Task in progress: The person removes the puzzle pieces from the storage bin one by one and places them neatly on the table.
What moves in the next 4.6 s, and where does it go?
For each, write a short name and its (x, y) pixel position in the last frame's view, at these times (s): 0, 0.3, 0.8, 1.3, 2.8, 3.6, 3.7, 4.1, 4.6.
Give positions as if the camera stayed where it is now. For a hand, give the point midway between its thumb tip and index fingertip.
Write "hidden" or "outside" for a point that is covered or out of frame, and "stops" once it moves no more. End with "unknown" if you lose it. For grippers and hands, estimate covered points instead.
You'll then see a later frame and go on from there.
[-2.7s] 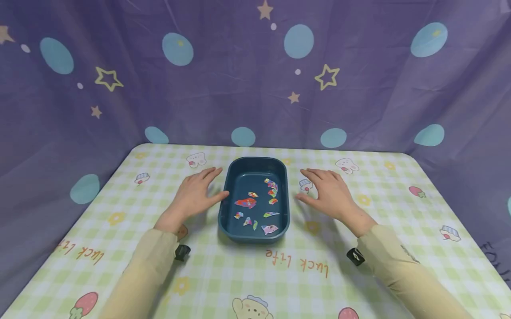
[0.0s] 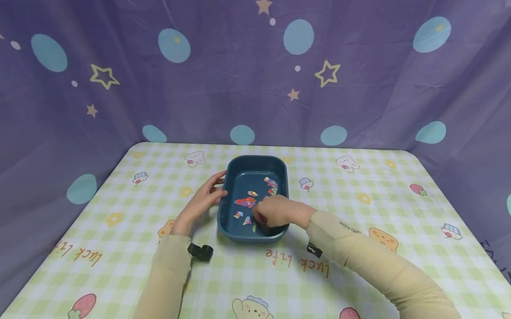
pink and purple puzzle piece: hidden (264, 215) (273, 191) (289, 179) (315, 187) stops
right hand: (259, 225) (257, 214) (271, 188) (282, 177) (310, 183) (310, 182) (309, 181) (297, 176) (271, 179)

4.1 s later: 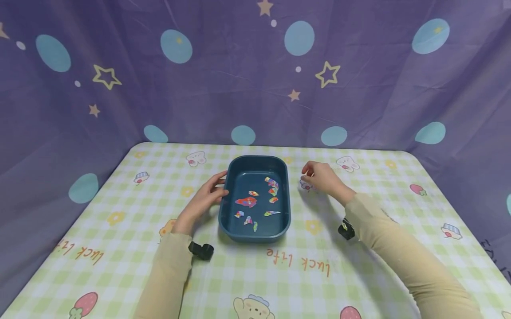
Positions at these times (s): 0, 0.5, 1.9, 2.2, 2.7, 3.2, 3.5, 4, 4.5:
thin green and purple puzzle piece: (271, 213) (271, 213) hidden hidden (270, 213) (270, 204) (274, 190) (289, 178) (311, 177)
right hand: (297, 175) (272, 179) (260, 217) (259, 216) (255, 211) (260, 200) (266, 188) (284, 175) (305, 175)

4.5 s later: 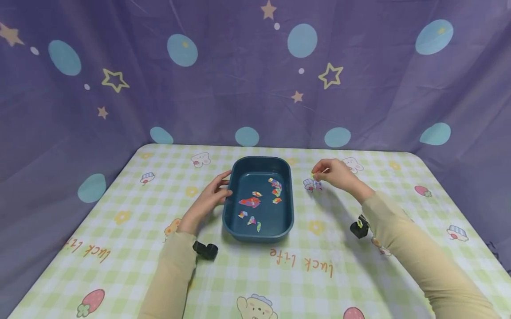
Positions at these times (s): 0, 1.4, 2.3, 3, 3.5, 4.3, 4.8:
thin green and purple puzzle piece: (314, 177) (328, 188) hidden (327, 188) stops
right hand: (308, 176) (322, 183) (286, 183) (252, 214) (250, 227) (254, 227) (255, 225)

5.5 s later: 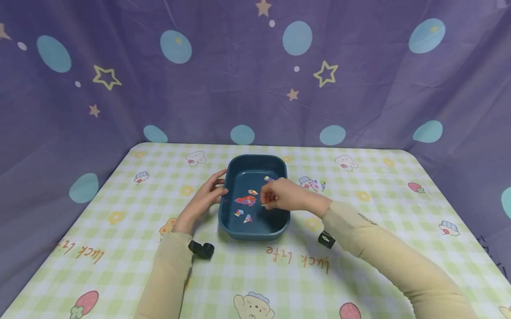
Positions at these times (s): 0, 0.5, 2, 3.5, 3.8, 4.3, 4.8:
small green puzzle piece: (264, 205) (280, 192) (328, 181) hidden hidden (330, 184) (330, 184)
right hand: (260, 207) (272, 191) (324, 180) (305, 175) (288, 179) (264, 190) (248, 206)

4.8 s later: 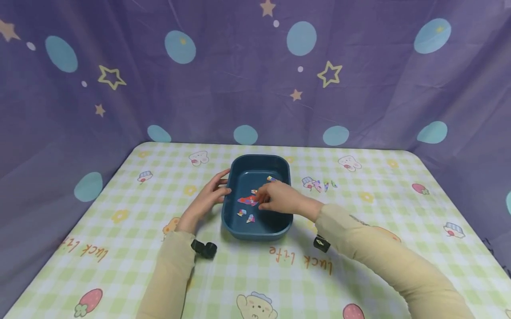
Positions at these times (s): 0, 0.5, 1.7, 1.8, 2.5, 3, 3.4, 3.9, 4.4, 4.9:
small pink and blue puzzle piece: (251, 219) (251, 219) (252, 221) (252, 219) (265, 200) (290, 184) (311, 182) (328, 179) (339, 175) (341, 184)
right hand: (251, 206) (244, 218) (247, 221) (248, 221) (261, 203) (286, 187) (307, 183) (324, 178) (333, 175) (335, 181)

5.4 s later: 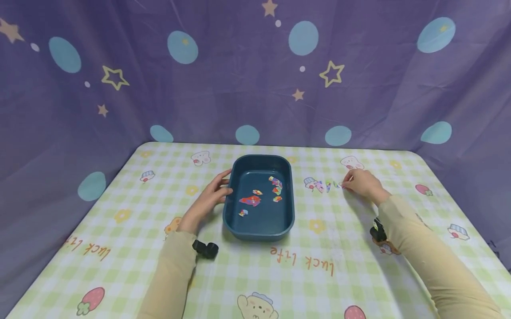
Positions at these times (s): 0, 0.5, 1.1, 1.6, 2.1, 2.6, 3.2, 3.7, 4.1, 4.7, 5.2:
small orange and blue puzzle piece: (244, 213) (244, 213) (244, 213) (244, 213) (244, 213) (243, 213) (243, 213) (251, 206) (262, 193) (295, 176) (327, 176)
right hand: (338, 184) (339, 181) (305, 176) (261, 188) (241, 209) (237, 215) (239, 214) (246, 206) (259, 193) (290, 176) (321, 177)

